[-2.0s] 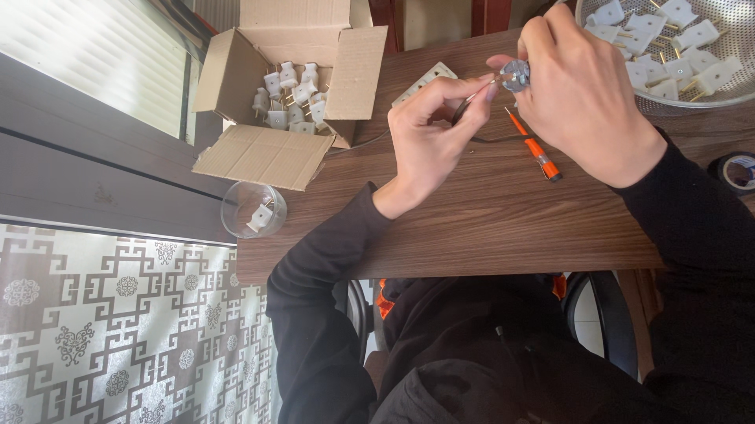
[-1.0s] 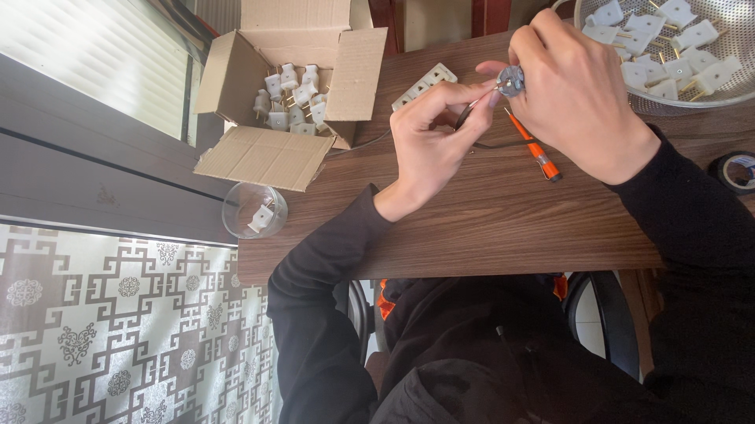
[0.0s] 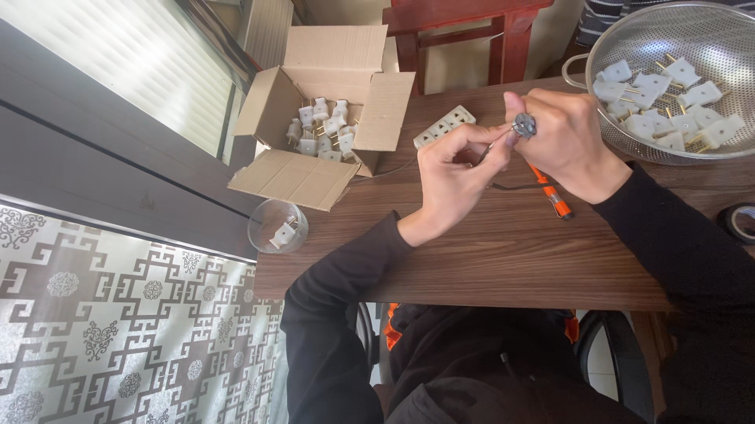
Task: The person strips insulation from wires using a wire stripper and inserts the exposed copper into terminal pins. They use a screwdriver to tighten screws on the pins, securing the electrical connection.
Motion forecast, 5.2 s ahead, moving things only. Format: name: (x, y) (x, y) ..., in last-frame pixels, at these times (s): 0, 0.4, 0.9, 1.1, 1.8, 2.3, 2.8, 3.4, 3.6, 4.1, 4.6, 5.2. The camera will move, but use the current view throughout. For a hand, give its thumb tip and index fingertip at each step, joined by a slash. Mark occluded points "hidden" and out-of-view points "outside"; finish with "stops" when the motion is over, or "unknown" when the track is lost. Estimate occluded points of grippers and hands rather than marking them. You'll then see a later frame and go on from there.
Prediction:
grey metal pliers: (526, 125) (525, 124) (527, 126) (532, 124) (526, 115) (535, 93) (589, 64) (608, 83) (626, 21) (600, 35) (594, 59) (578, 66)
dark two-core cable with red and white wires: (500, 186) (500, 187) (502, 189) (502, 188) (499, 182) (504, 146) (507, 143) (509, 137) (517, 124) (525, 130) (527, 133) (531, 140)
left hand: (507, 137)/(508, 129) (508, 136)/(508, 131) (512, 142)/(512, 135) (517, 144)/(516, 133) (510, 133)/(512, 124) (527, 101)/(530, 99) (529, 97)/(532, 96) (522, 90)/(525, 95) (526, 63)/(529, 70) (540, 62)/(543, 63) (550, 79)/(561, 69) (564, 90)/(572, 86)
right hand: (511, 95)/(529, 134) (515, 92)/(536, 130) (522, 88)/(542, 123) (526, 86)/(549, 117) (520, 77)/(547, 109) (544, 97)/(560, 86) (554, 65)/(599, 66) (611, 66)/(584, 56) (609, 21)/(596, 14) (631, 37)/(608, 15) (630, 59)/(606, 28) (612, 67)/(593, 39)

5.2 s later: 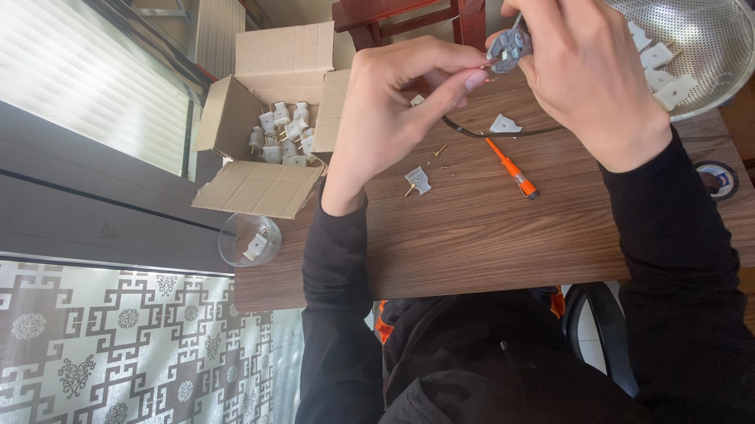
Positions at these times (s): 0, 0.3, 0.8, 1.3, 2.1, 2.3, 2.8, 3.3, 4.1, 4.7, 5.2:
grey metal pliers: (511, 46) (511, 47) (515, 50) (517, 52) (519, 52) (519, 52) (519, 54) (523, 56) (509, 47) (514, 47) (517, 47)
left hand: (480, 75)/(487, 71) (474, 70)/(484, 74) (475, 78)/(489, 86) (485, 88)/(493, 91) (487, 87)/(497, 92) (490, 86)/(499, 91) (488, 88)/(498, 91) (489, 86)/(499, 88) (481, 67)/(486, 68) (487, 78)/(496, 69) (486, 80)/(496, 75)
right hand: (544, 42)/(519, 18) (536, 33)/(520, 13) (504, 12)/(521, 10) (488, 7)/(525, 18) (497, 10)/(523, 16) (490, 11)/(525, 16) (481, 10)/(523, 25) (485, 5)/(534, 45) (529, 49)/(526, 35) (519, 28)/(519, 36) (521, 19)/(525, 31)

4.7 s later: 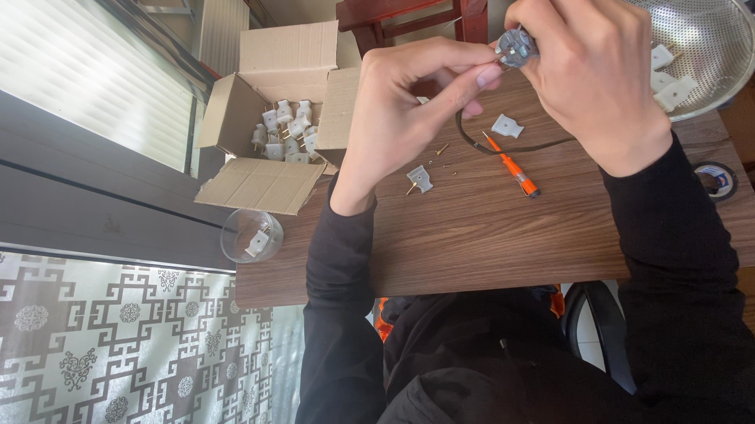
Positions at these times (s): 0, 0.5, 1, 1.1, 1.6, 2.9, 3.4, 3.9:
grey metal pliers: (518, 46) (521, 46) (521, 45) (521, 46) (523, 48) (571, 173) (575, 150) (572, 150)
dark two-core cable with red and white wires: (465, 137) (466, 137) (465, 136) (465, 136) (465, 137) (452, 112) (460, 121) (464, 115)
left hand: (493, 74)/(501, 65) (491, 75)/(501, 70) (491, 75)/(500, 70) (490, 74)/(500, 71) (493, 74)/(501, 70) (454, 42)/(455, 49) (463, 62)/(455, 64) (457, 53)/(448, 61)
right hand: (523, 27)/(523, 34) (525, 18)/(529, 29) (491, 14)/(531, 21) (494, 12)/(531, 21) (489, 18)/(553, 46) (565, 184)/(601, 185) (570, 159)/(600, 162) (568, 159)/(596, 158)

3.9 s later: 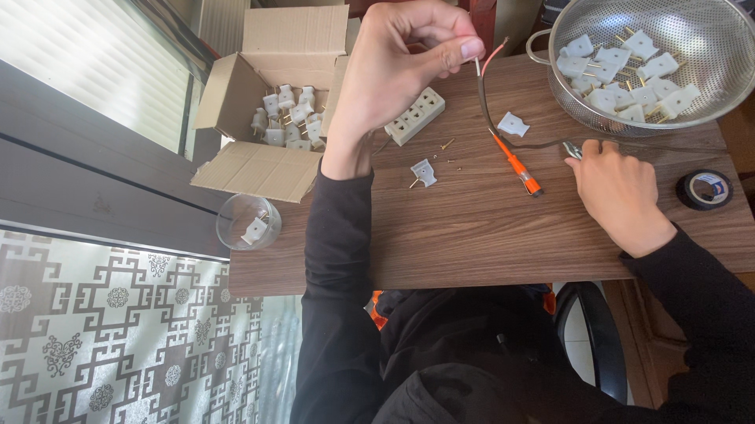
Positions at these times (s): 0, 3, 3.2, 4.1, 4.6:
dark two-core cable with red and white wires: (485, 108) hidden (530, 50) (556, 57) (552, 58)
brass terminal pin: (414, 184) (448, 58) (458, 59) (462, 63) (463, 66)
left hand: (483, 44)/(472, 52) (444, 68)/(440, 72) (459, 64)/(470, 50) (464, 67)/(471, 60) (467, 67)/(474, 61)

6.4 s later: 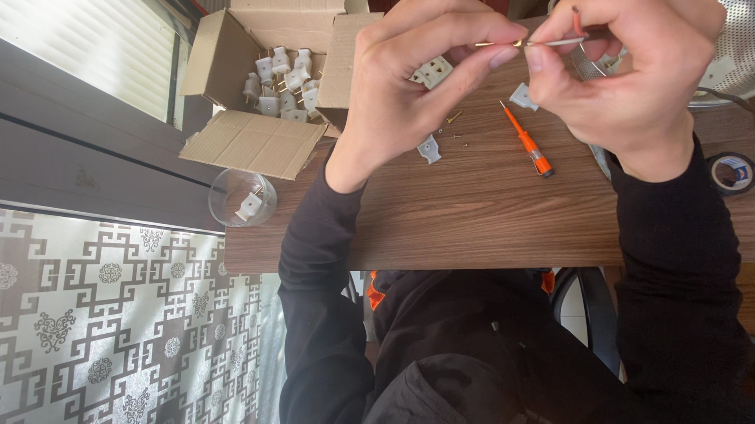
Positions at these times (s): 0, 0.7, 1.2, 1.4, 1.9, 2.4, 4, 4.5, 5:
dark two-core cable with red and white wires: (593, 38) (594, 42) (604, 27) (604, 32) (598, 45) (593, 44) hidden hidden outside
brass terminal pin: (501, 44) (514, 46) (517, 36) (520, 38) (519, 46) (521, 51) hidden hidden (524, 3)
right hand: (539, 34)/(553, 48) (534, 30)/(551, 35) (542, 14)/(541, 23) (541, 22)/(540, 32) (534, 31)/(554, 36) (530, 37)/(538, 42) unknown

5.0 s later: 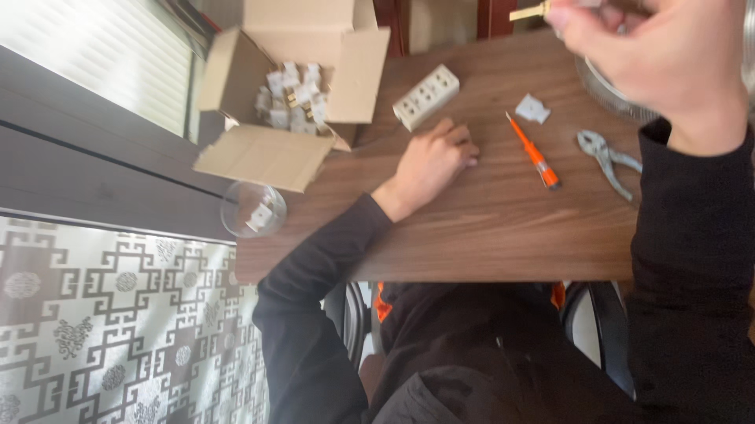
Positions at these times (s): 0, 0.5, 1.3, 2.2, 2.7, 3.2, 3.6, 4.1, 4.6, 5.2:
dark two-core cable with red and white wires: (596, 5) outside (594, 24) (597, 15) (597, 17) (593, 17) (594, 16) (596, 13) (583, 17) (582, 18)
brass terminal pin: (527, 13) (523, 3) hidden hidden (521, 18) (503, 21) (499, 22) (508, 11) (504, 18) (502, 15)
left hand: (473, 162)/(466, 158) (475, 127)/(474, 128) (515, 30)/(528, 23) (514, 24)/(525, 3) (512, 26)/(525, 10) (485, 4)/outside (478, 1)/outside (490, 4)/outside (482, 10)/(496, 5) (479, 7)/outside
right hand: (560, 2)/(612, 40) outside (523, 14)/(539, 21) (528, 2)/(537, 14) (529, 2)/(539, 12) (527, 3)/(532, 20) (528, 1)/(534, 18) outside/(536, 12) (527, 1)/(518, 11) (511, 1)/(530, 15)

